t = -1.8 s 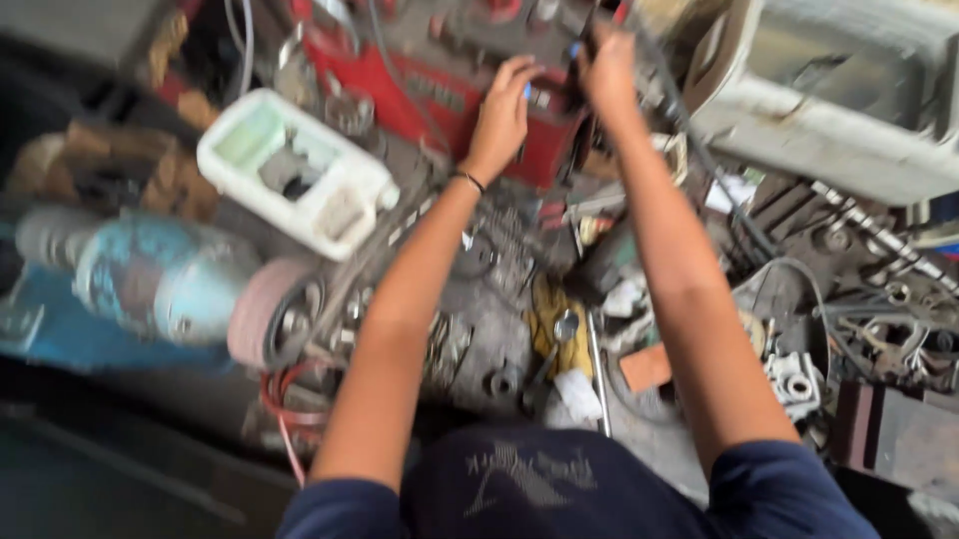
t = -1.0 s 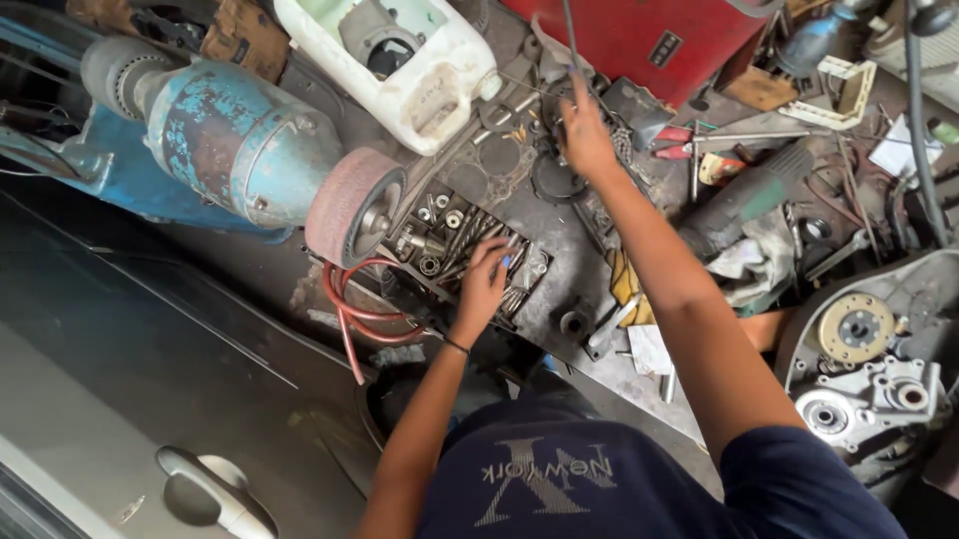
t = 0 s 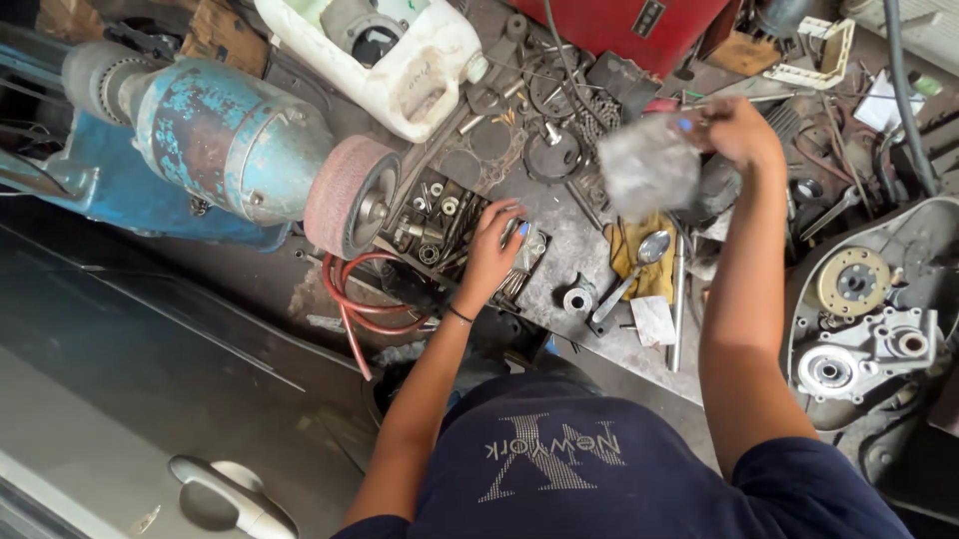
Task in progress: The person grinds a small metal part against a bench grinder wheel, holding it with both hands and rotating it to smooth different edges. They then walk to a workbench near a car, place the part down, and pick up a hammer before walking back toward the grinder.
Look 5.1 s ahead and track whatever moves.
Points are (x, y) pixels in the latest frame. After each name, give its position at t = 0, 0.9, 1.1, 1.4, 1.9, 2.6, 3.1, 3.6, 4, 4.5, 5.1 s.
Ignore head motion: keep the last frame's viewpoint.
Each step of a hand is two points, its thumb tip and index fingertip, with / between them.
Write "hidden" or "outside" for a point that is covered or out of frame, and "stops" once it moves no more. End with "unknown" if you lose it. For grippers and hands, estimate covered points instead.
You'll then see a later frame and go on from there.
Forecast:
clear plastic bag: (649, 165) (683, 134) stops
steel engine valve: hidden hidden (557, 110) (605, 114) (631, 130) (575, 167) (564, 228) (562, 228) (562, 228) (562, 228) (569, 232)
left hand: (520, 229)/(527, 214) (501, 244)/(508, 229) (510, 238)/(515, 221) (525, 213)/(533, 194) (560, 166)/(569, 133) (536, 166)/(542, 142) (527, 68)/(535, 50) (524, 66)/(524, 61) (533, 66)/(522, 57) (571, 255)/(573, 245) (567, 242)/(576, 217)
right hand: (693, 139)/(688, 132) (543, 110)/(549, 103) (558, 101)/(559, 102) (630, 86)/(631, 91) (662, 106)/(654, 106) (580, 170)/(576, 163) (569, 227)/(558, 220) (582, 237)/(585, 218) (597, 238)/(604, 217) (595, 255)/(603, 247) (595, 260)/(599, 252)

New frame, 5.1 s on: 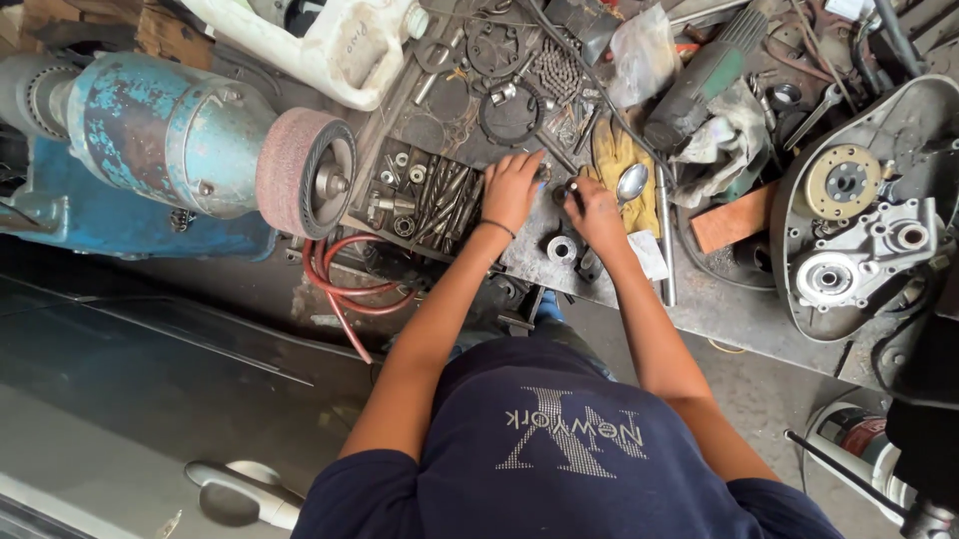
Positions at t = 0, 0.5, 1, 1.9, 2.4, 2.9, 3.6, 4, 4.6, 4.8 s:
clear plastic bag: (641, 55) (641, 55) (641, 55) (641, 55) (641, 55) (604, 36) (658, 9) (671, 120) (625, 279) (628, 288)
steel engine valve: (541, 174) (538, 191) (536, 209) (459, 258) (466, 241) (514, 234) (533, 251) (528, 245) (545, 257) (545, 260)
steel engine valve: (574, 187) (587, 173) (552, 192) (450, 222) (461, 192) (516, 176) (535, 194) (529, 190) (562, 203) (561, 207)
dark sandpaper sheet: (581, 24) (581, 24) (581, 24) (569, 8) (626, 0) (600, 86) (595, 74) (655, 52) (620, 241) (624, 246)
white paper slip: (647, 255) (647, 255) (647, 255) (647, 255) (647, 255) (647, 255) (647, 255) (647, 255) (639, 282) (637, 289)
left hand: (539, 184)/(544, 155) (534, 159)/(542, 161) (543, 152)/(554, 176) (450, 203)/(453, 215) (461, 187)/(461, 200) (519, 174)/(531, 182) (539, 190)/(547, 202) (534, 183)/(541, 197) (569, 196)/(573, 210) (568, 201)/(573, 215)
right hand: (568, 196)/(571, 186) (590, 195)/(587, 176) (554, 221)/(546, 209) (582, 23)/outside (650, 6)/outside (619, 57)/(592, 35) (597, 37)/(604, 29) (672, 86)/(686, 67) (630, 264)/(642, 249) (634, 268)/(642, 255)

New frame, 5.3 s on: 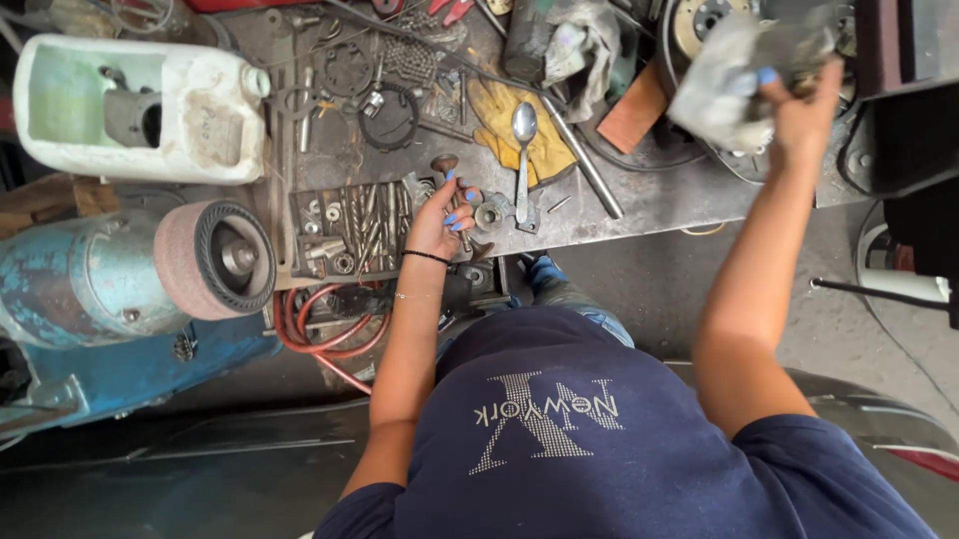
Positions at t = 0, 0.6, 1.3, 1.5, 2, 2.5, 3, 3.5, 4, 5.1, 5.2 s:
clear plastic bag: (721, 85) (781, 95) (781, 95) (781, 95) (781, 95) (781, 95) (781, 95) (781, 95) hidden hidden hidden
steel engine valve: (469, 237) (472, 248) (822, 311) outside outside outside outside outside outside outside outside
steel engine valve: (450, 181) (456, 192) (857, 255) outside outside outside outside outside outside outside outside
dark sandpaper sheet: (794, 45) (762, 49) (762, 49) (762, 49) (762, 49) (762, 49) (762, 49) hidden hidden hidden hidden
left hand: (453, 177)/(462, 187) (464, 185)/(475, 194) (880, 245)/(879, 263) outside outside outside outside outside outside outside outside
right hand: (760, 75)/(821, 40) (572, 153)/(598, 122) (907, 243)/(887, 220) outside outside outside outside outside outside outside outside

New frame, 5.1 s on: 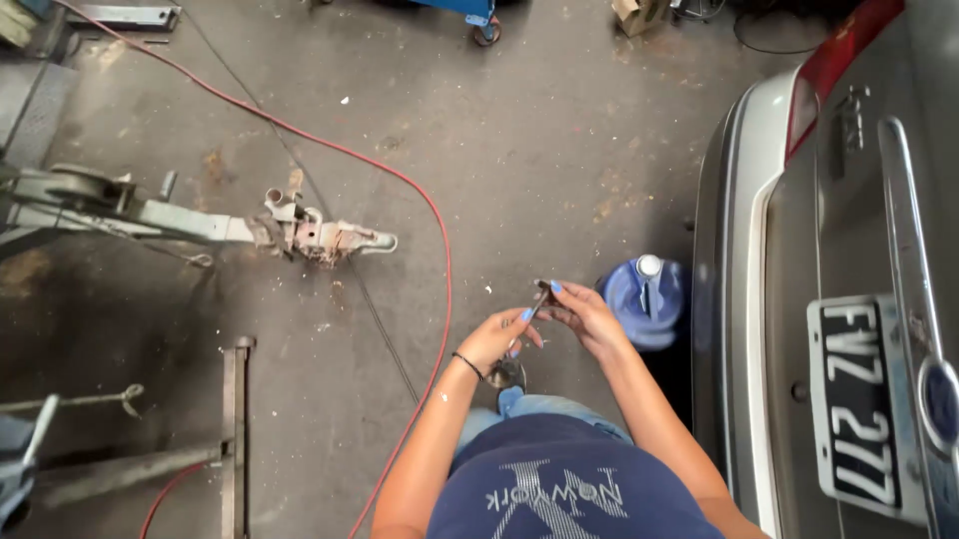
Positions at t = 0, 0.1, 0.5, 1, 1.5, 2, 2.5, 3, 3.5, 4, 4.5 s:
steel engine valve: (508, 356) (503, 292) (482, 67) outside outside outside outside outside outside outside outside
steel engine valve: (535, 305) (534, 249) (514, 37) outside outside outside outside outside outside outside outside
left hand: (529, 313)/(542, 312) (525, 255)/(539, 258) (508, 35)/(513, 56) outside outside outside outside outside outside outside outside
right hand: (552, 287)/(542, 287) (552, 231)/(541, 233) (528, 23)/(519, 33) outside outside outside outside outside outside outside outside

